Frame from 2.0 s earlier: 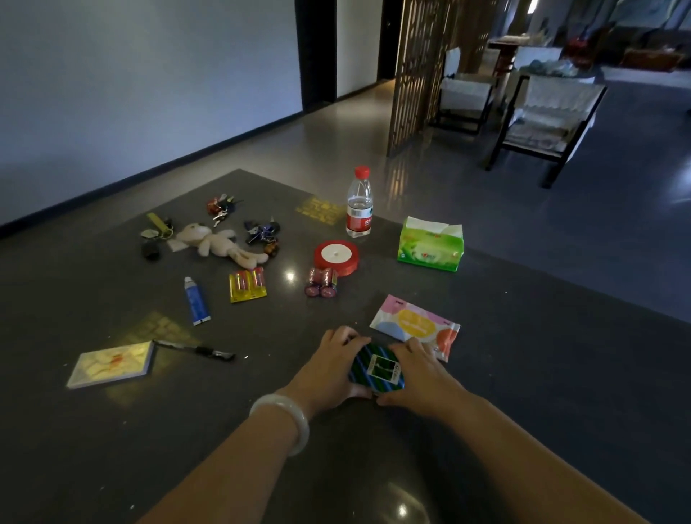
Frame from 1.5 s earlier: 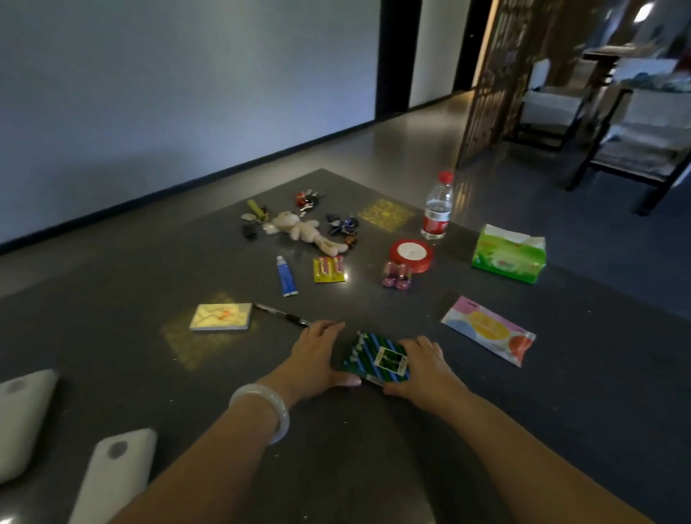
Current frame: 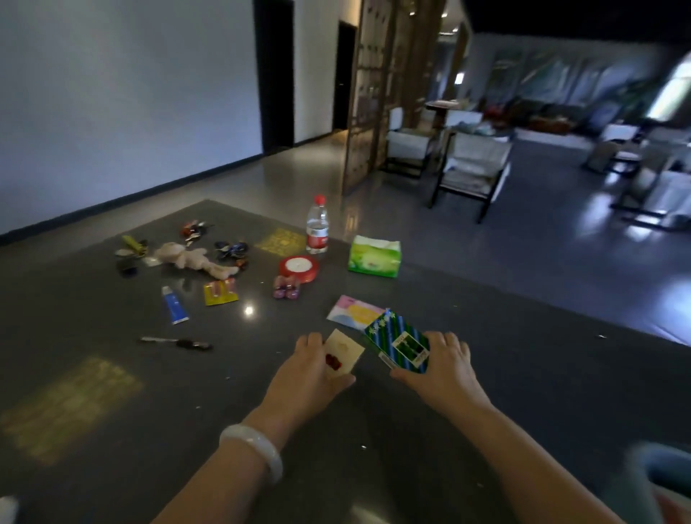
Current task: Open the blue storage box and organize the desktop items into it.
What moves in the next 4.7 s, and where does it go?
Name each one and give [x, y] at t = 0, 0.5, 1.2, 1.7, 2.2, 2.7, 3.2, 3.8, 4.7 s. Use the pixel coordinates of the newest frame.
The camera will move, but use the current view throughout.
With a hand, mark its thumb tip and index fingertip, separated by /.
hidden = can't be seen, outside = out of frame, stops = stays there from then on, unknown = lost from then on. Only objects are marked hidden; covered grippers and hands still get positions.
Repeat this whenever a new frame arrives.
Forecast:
green and blue striped card box: [398, 341] outside outside outside outside outside outside outside hidden
white cigarette pack: [339, 355] [651, 471] outside outside outside outside outside outside outside
left hand: [353, 377]/[325, 344] outside/[632, 448] outside/[656, 473] outside/[660, 459] outside outside outside outside [380, 361]/[369, 329]
right hand: [391, 366]/[425, 329] outside outside outside outside outside outside outside [417, 365]/[423, 342]

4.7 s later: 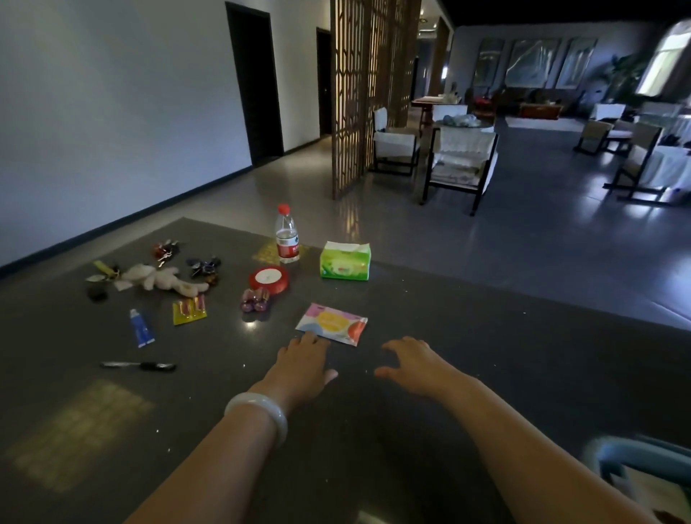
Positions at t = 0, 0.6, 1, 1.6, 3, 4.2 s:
pink and yellow wipes packet: [333, 323] [340, 327] [337, 319] [338, 324] outside outside
green tissue pack: [345, 261] [345, 261] [343, 260] [383, 294] outside outside
left hand: [337, 369]/[328, 337] [336, 324]/[331, 302] [334, 316]/[330, 297] [337, 326]/[327, 297] [600, 516]/[575, 483] outside
right hand: [373, 370]/[383, 345] [349, 306]/[368, 281] [340, 273]/[353, 234] [373, 306]/[402, 281] outside outside

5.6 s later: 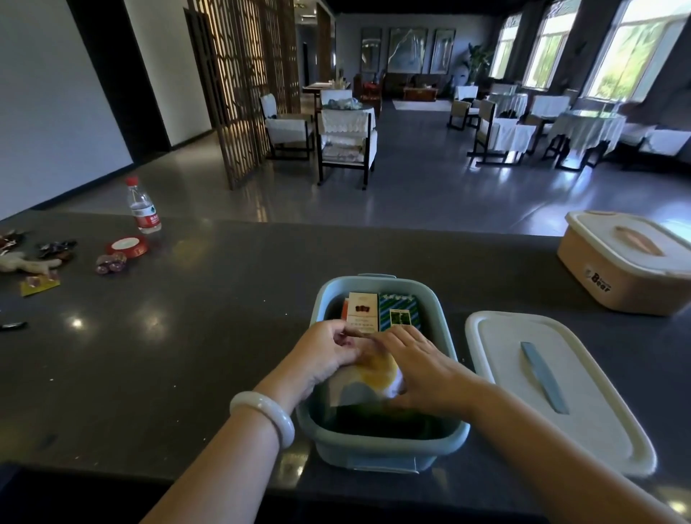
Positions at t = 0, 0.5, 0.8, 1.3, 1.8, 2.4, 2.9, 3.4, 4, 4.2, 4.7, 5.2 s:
pink and yellow wipes packet: [369, 375] [370, 374] [367, 375] [370, 375] [371, 376] [346, 353] stops
red ribbon roll: [127, 246] [127, 246] [127, 246] [127, 246] [127, 246] [127, 246] [127, 246] [127, 246] [127, 246] [144, 253] [143, 278] [167, 299]
left hand: [372, 349]/[370, 334] [323, 334]/[311, 314] [317, 335]/[310, 314] [316, 336]/[311, 316] [317, 337]/[311, 316] [222, 346]/[208, 319] [65, 320]/[49, 296] [110, 303]/[91, 283] [117, 288]/[100, 281] [117, 288]/[99, 280] [115, 309]/[99, 295] [155, 286]/[159, 282]
right hand: [371, 399]/[367, 333] [377, 403]/[377, 342] [374, 397]/[372, 344] [378, 399]/[374, 349] [379, 404]/[375, 351] [251, 329]/[257, 295] [104, 297]/[110, 271] [119, 283]/[129, 259] [134, 263]/[125, 243] [137, 269]/[139, 248] [127, 295]/[145, 259] [146, 318]/[168, 281]

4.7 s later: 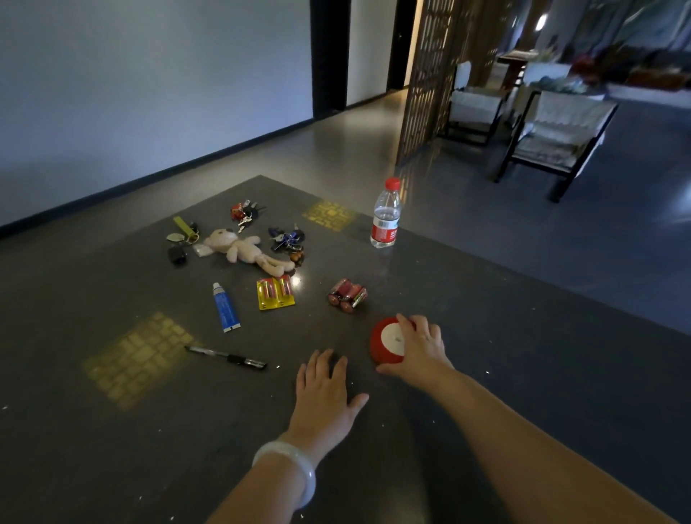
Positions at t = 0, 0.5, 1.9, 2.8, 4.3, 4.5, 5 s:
red ribbon roll: [394, 340] [489, 466] hidden outside hidden hidden hidden
left hand: [366, 389]/[344, 350] [477, 436]/[466, 412] outside outside [412, 514]/[399, 436] [324, 427]/[318, 373] [293, 326]/[287, 278]
right hand: [377, 365]/[400, 310] [466, 508]/[494, 428] unknown

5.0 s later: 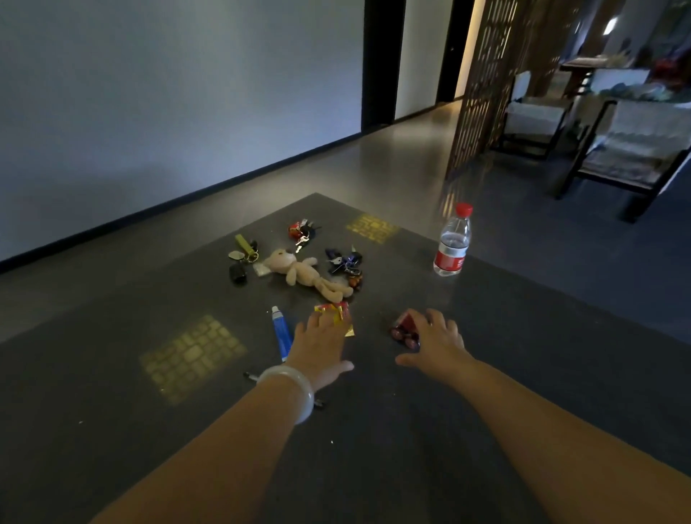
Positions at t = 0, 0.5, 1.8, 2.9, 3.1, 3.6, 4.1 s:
pack of large red batteries: [408, 330] [410, 343] outside hidden hidden hidden hidden
yellow battery blister pack: [336, 319] [353, 337] outside hidden hidden hidden hidden
left hand: [353, 361]/[349, 308] [358, 351]/[349, 313] outside unknown
right hand: [396, 357]/[411, 307] [402, 357]/[409, 319] outside unknown

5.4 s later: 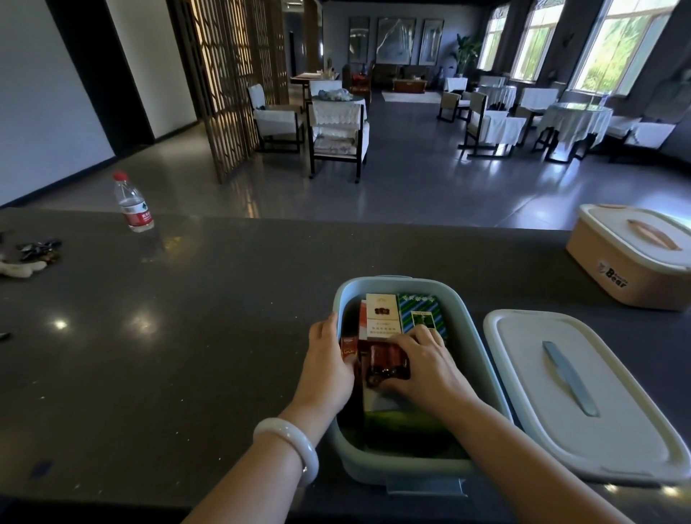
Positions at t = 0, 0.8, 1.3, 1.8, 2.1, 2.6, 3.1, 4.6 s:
black pen: [3, 337] [3, 337] [3, 337] [3, 337] [3, 337] [3, 337] outside [358, 318]
small blue tube: outside outside outside outside outside outside outside [411, 292]
left hand: [354, 347]/[343, 307] [360, 345]/[345, 307] [249, 341]/[239, 310] [30, 381]/[8, 356] outside outside outside [346, 316]/[347, 313]
right hand: [375, 380]/[386, 332] [374, 368]/[394, 329] [276, 326]/[275, 292] [69, 352]/[66, 317] outside outside outside [418, 304]/[418, 292]

